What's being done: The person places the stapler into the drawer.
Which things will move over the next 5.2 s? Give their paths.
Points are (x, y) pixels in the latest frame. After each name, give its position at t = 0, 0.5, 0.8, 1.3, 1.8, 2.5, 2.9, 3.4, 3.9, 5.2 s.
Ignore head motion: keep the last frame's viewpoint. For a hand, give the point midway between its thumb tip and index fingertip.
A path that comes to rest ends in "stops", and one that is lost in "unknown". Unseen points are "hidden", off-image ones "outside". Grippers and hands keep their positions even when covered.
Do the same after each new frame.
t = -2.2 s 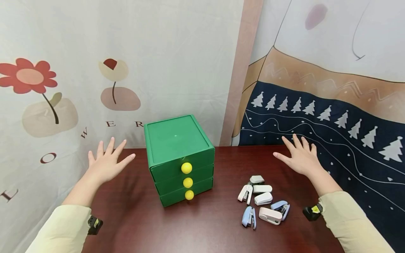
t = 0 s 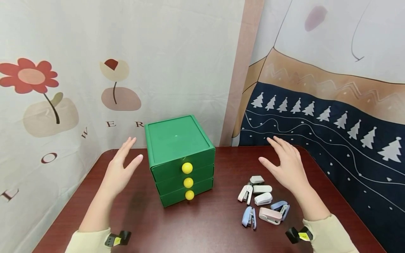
green drawer with yellow knob: (184, 166) (184, 166) (184, 166) (184, 166) (184, 166) (184, 166) (184, 166) (184, 166) (186, 170) (194, 189)
left hand: (132, 147) (138, 150) (140, 152) (142, 155) stops
right hand: (259, 148) (246, 153) (237, 157) (220, 163) (208, 169) (195, 170) (185, 170) (181, 170) (183, 177) (194, 202)

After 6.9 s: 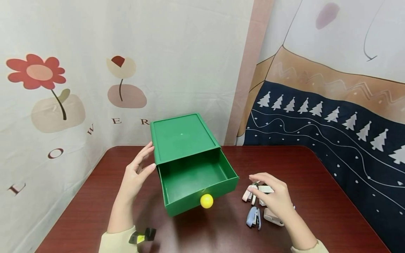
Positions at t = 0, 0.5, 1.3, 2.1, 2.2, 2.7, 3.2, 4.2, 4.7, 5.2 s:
small white stapler: (262, 181) (262, 181) (262, 181) (261, 181) (261, 180) (263, 178) (262, 174) (253, 156) (237, 156) (217, 163)
right hand: (245, 184) (254, 178) (255, 177) (253, 179) (253, 179) (254, 177) (252, 172) (244, 155) (226, 155) (206, 162)

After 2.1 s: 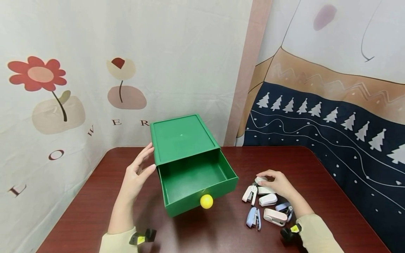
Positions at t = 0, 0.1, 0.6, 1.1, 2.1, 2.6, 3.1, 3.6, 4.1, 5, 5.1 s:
small white stapler: (261, 181) (261, 180) (262, 178) (261, 174) (252, 156) (236, 156) (217, 163) (213, 170) (213, 173) (211, 180) (211, 180)
right hand: (253, 180) (253, 179) (253, 177) (251, 173) (243, 155) (226, 155) (206, 162) (201, 171) (201, 175) (219, 168) (224, 168)

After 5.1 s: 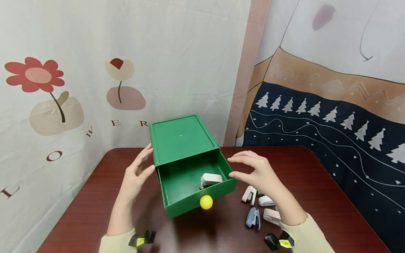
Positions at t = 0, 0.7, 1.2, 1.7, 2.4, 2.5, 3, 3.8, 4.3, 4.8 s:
small white stapler: (265, 190) (265, 190) (265, 190) (265, 190) (266, 189) (266, 189) (267, 189) (267, 184) (266, 178) (264, 171)
right hand: (224, 168) (243, 173) (253, 179) (259, 185) (260, 187) (260, 187) (261, 188) (261, 182) (261, 177) (259, 169)

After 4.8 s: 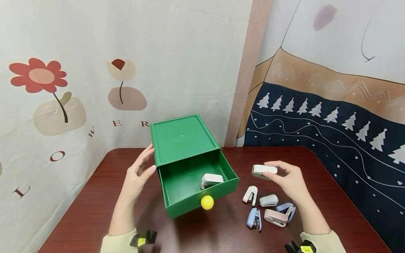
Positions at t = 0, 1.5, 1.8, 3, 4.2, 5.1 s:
small white stapler: (265, 171) (224, 159) (214, 159) (206, 164) (210, 167) (212, 167)
right hand: (260, 169) (219, 158) (209, 158) (198, 163) (196, 166) (224, 160)

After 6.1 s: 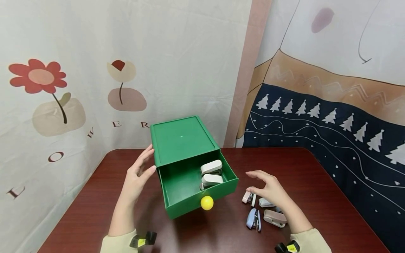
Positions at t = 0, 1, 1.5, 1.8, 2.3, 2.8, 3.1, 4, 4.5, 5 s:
pale pink and white stapler: (249, 197) (250, 195) (250, 193) (249, 187) (252, 172) (244, 162) (229, 164) (193, 172) (190, 191) (190, 191)
right hand: (241, 182) (244, 197) (244, 195) (244, 188) (245, 173) (238, 163) (223, 164) (186, 174) (186, 174) (195, 181)

